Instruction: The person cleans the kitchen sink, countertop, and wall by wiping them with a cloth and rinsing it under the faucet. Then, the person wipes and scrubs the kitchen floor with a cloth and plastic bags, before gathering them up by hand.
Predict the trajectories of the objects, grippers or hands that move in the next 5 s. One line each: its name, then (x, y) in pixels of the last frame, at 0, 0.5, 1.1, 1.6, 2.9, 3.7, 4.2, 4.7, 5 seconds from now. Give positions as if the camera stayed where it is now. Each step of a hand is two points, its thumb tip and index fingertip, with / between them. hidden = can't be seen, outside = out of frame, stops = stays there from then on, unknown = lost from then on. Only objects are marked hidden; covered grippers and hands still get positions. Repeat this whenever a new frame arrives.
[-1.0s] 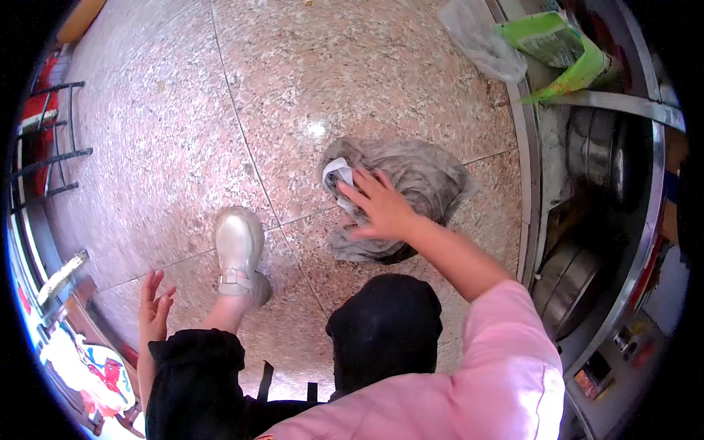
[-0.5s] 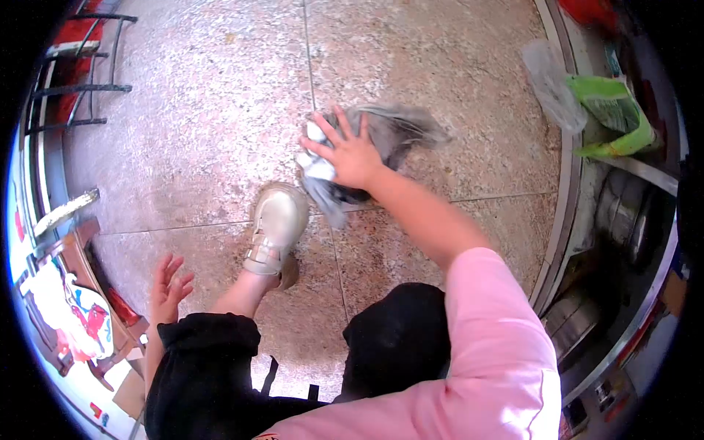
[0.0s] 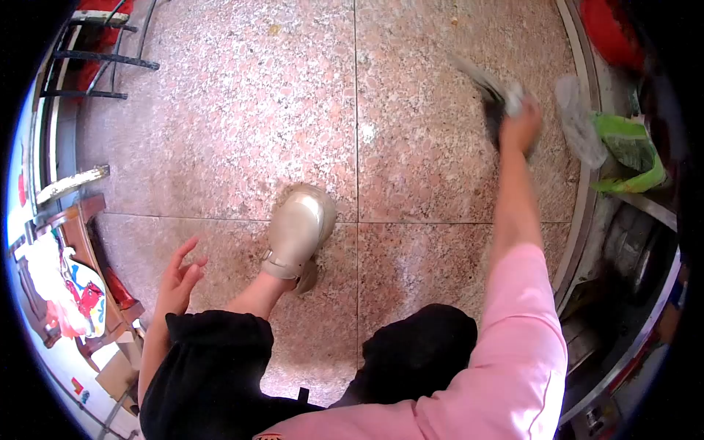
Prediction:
gray and white cloth: (504, 110) (442, 129) (525, 249) (402, 90) (264, 225) (218, 184) (291, 259) (511, 262) (497, 284)
left hand: (198, 266)/(192, 240) (202, 246)/(198, 222) (202, 248)/(201, 226) (210, 277)/(208, 254) (149, 305)/(145, 291) (160, 331)/(158, 321) (156, 325)/(152, 314) (166, 282)/(163, 269) (213, 271)/(212, 256)
right hand: (514, 105)/(523, 93) (414, 137)/(418, 104) (512, 259)/(536, 257) (389, 91)/(396, 58) (263, 237)/(239, 226) (209, 201)/(199, 171) (311, 279)/(290, 281) (496, 258)/(524, 264) (478, 277)/(510, 276)

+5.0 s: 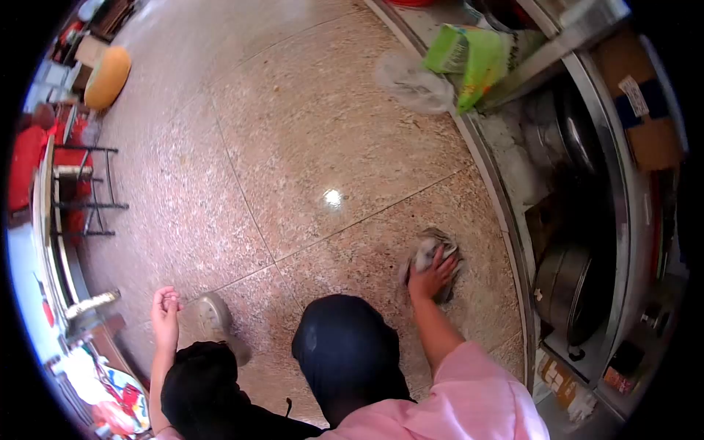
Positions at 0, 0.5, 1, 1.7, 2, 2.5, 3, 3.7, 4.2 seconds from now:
gray and white cloth: (433, 260) (442, 149) (410, 182) (407, 82) (403, 75) (361, 24) outside (321, 45) (327, 92)
clear plastic bag: (414, 82) (414, 82) (381, 63) (266, 67) (267, 70) (268, 74) (270, 81) (268, 71) (296, 100)
left hand: (173, 296)/(172, 290) (305, 168)/(311, 150) (378, 88)/(386, 68) (271, 89)/(260, 76) (272, 89)/(264, 73) (273, 92)/(265, 74) (277, 93)/(267, 77) (275, 85)/(265, 71) (291, 108)/(286, 100)
right hand: (411, 262)/(441, 246) (413, 144)/(447, 129) (388, 190)/(405, 171) (393, 71)/(422, 64) (387, 65)/(411, 54) (346, 31)/(362, 6) (319, 3)/outside (317, 75)/(310, 71) (330, 88)/(323, 87)

